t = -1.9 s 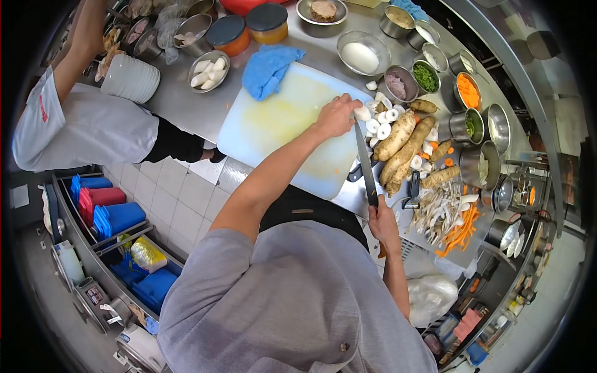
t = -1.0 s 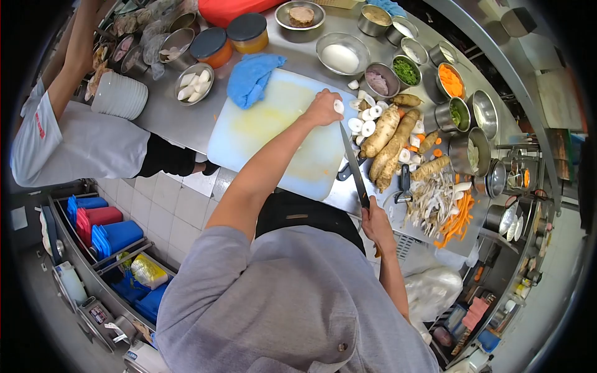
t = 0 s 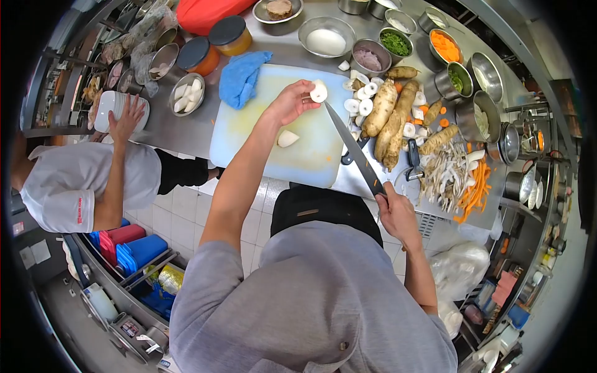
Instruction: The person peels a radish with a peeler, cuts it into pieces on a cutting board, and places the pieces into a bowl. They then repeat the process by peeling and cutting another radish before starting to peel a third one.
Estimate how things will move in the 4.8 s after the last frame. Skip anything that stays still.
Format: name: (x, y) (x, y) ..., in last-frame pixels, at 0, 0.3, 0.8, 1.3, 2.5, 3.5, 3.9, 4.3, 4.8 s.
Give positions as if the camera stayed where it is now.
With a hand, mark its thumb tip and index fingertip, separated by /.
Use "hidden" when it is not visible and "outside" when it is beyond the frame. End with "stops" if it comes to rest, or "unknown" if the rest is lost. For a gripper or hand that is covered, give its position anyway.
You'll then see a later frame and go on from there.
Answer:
chef's knife with yellow handle: (362, 163) (361, 158) (359, 158) (362, 158) (363, 165) (373, 169) (357, 171) stops
white radish piece: (319, 91) (318, 91) (314, 89) (316, 90) (306, 83) (295, 93) (185, 90) hidden hidden
left hand: (312, 85)/(315, 86) (309, 80)/(316, 84) (307, 79)/(309, 86) (310, 81)/(309, 88) (295, 80)/(300, 80) (284, 85)/(295, 87) (188, 87)/(182, 85) (288, 147)/(282, 128) (302, 135)/(291, 114)
right hand: (380, 197)/(385, 191) (382, 195)/(386, 189) (382, 194)/(388, 189) (383, 194)/(388, 189) (387, 196)/(384, 205) (377, 193)/(377, 187) (367, 199)/(370, 195) stops

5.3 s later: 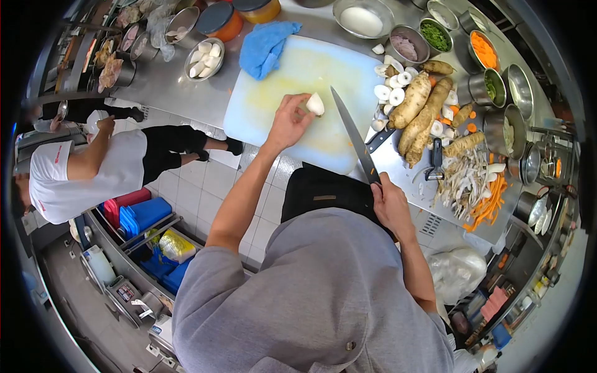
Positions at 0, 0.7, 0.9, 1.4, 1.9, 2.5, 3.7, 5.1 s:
chef's knife with yellow handle: (362, 152) (351, 147) (355, 151) (340, 127) (351, 143) (346, 145) (359, 143) (346, 112)
white radish wedge: (315, 104) (322, 110) (322, 110) (319, 111) (315, 106) (317, 107) (194, 69) hidden
slender half-peeled radish: (464, 144) (464, 144) (464, 144) (464, 144) (464, 144) (464, 144) (464, 144) (482, 146)
left hand: (312, 115)/(309, 93) (320, 119)/(320, 106) (319, 118)/(320, 105) (318, 116)/(318, 103) (317, 115)/(313, 102) (318, 116)/(315, 105) (193, 69)/(187, 69) (472, 159)/(475, 144)
right hand: (376, 186)/(381, 183) (370, 181)/(374, 176) (376, 186)/(379, 183) (357, 159)/(359, 149) (375, 183)/(374, 171) (365, 181)/(366, 170) (369, 174)/(374, 170) (434, 166)/(445, 162)

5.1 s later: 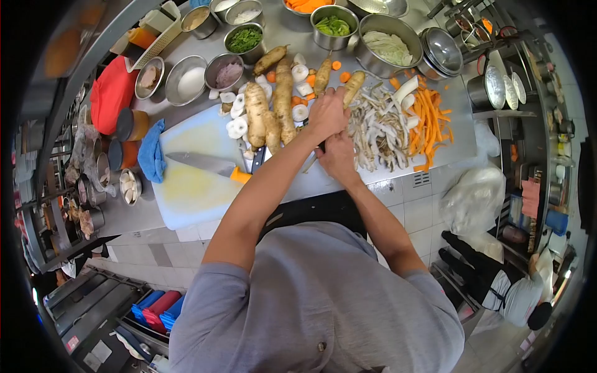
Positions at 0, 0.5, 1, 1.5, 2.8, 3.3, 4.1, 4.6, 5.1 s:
black-handled peeler: (323, 146) (345, 155) (344, 158) (368, 158) (378, 122) (358, 107) (385, 61) (396, 70) (405, 76)
slender half-peeled radish: (352, 89) (333, 80) (317, 91) (373, 104) stops
curved brown-skinned radish: (271, 131) (271, 131) (271, 131) (271, 131) (330, 102) (328, 105) (332, 131) (328, 133) (324, 131)
left hand: (348, 111)/(341, 95) (327, 82)/(336, 79) (325, 88)/(322, 83) (265, 131)/(254, 132) (315, 101)/(334, 101) (313, 109)/(332, 102) (317, 120)/(338, 122) (313, 121)/(334, 123) (310, 121)/(330, 121)
right hand: (318, 148)/(325, 137) (345, 173)/(355, 171) (340, 175)/(346, 176) (365, 172)/(370, 173) (363, 141)/(368, 118) (349, 125)/(348, 102) (370, 66)/(375, 62) (379, 75)/(387, 70) (386, 81)/(393, 73)

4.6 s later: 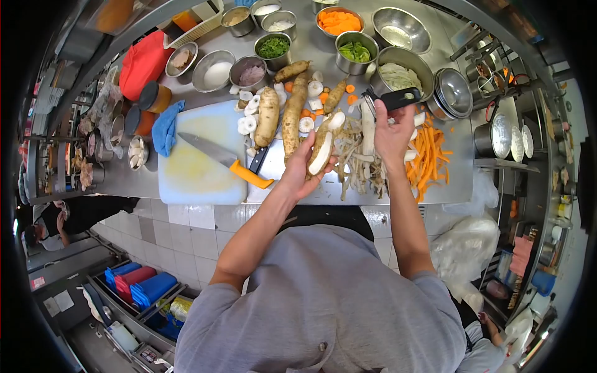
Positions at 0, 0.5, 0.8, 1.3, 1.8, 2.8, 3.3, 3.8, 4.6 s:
black-handled peeler: (395, 99) (402, 105) (388, 109) (400, 103) (388, 108) (356, 133) (391, 110) (404, 107) (417, 111)
curved brown-skinned radish: (324, 145) (320, 143) (319, 143) (323, 144) (328, 146) (323, 148) (334, 153) (332, 154) (330, 150)
left hand: (310, 131)/(330, 137) (307, 129)/(326, 134) (307, 129)/(324, 137) (310, 131)/(327, 143) (308, 132)/(332, 145) (308, 138)/(323, 148) (315, 142)/(328, 149) (313, 147)/(326, 152) (310, 141)/(327, 150)
right hand: (377, 100)/(386, 98) (383, 107)/(392, 101) (368, 112)/(378, 106) (377, 106)/(388, 103) (370, 112)/(378, 106) (341, 141)/(352, 130) (375, 115)/(382, 109) (393, 104)/(398, 102) (403, 108)/(412, 105)

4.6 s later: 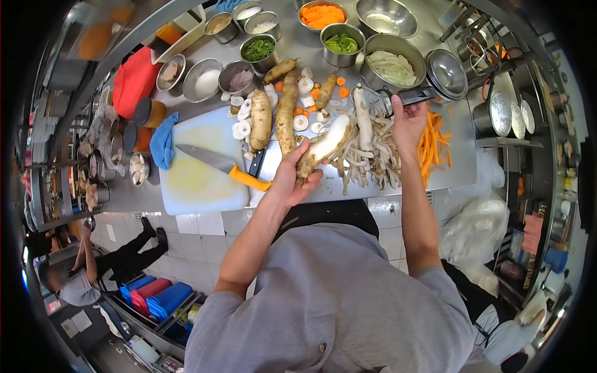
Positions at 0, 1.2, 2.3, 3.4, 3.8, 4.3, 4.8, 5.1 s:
black-handled peeler: (409, 97) (353, 116) (379, 91) (350, 121) (404, 94) (372, 114) (352, 114) (387, 114)
curved brown-skinned radish: (323, 146) (321, 145) (319, 143) (312, 151) (308, 145) (311, 133) (310, 148) (302, 136)
left hand: (302, 140)/(321, 146) (311, 143)/(323, 142) (302, 141)/(322, 140) (300, 141)/(317, 140) (293, 144)/(320, 139) (321, 143)/(313, 123) (323, 153)/(312, 139) (305, 150)/(292, 143)
right hand: (394, 95)/(404, 91) (338, 131)/(342, 114) (368, 95)/(374, 91) (333, 136)/(341, 119) (387, 93)/(398, 87) (366, 117)/(366, 111) (335, 121)/(342, 113) (373, 112)/(379, 112)

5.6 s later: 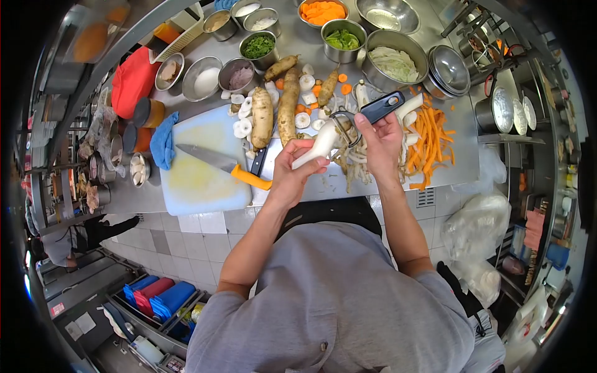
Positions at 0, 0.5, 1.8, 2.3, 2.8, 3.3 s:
black-handled peeler: (375, 111) (362, 106) (379, 107) (370, 110) (385, 104) (394, 96)
left hand: (324, 162)/(315, 142) (328, 160)/(322, 146) (305, 143)/(318, 146) (303, 144)/(316, 146) (302, 143)/(318, 146) (316, 147)/(333, 148)
right hand: (357, 117)/(365, 109) (347, 115)/(354, 109) (360, 114)/(371, 105) (352, 120)/(361, 111) (367, 112)/(375, 105) (379, 106)/(385, 96)

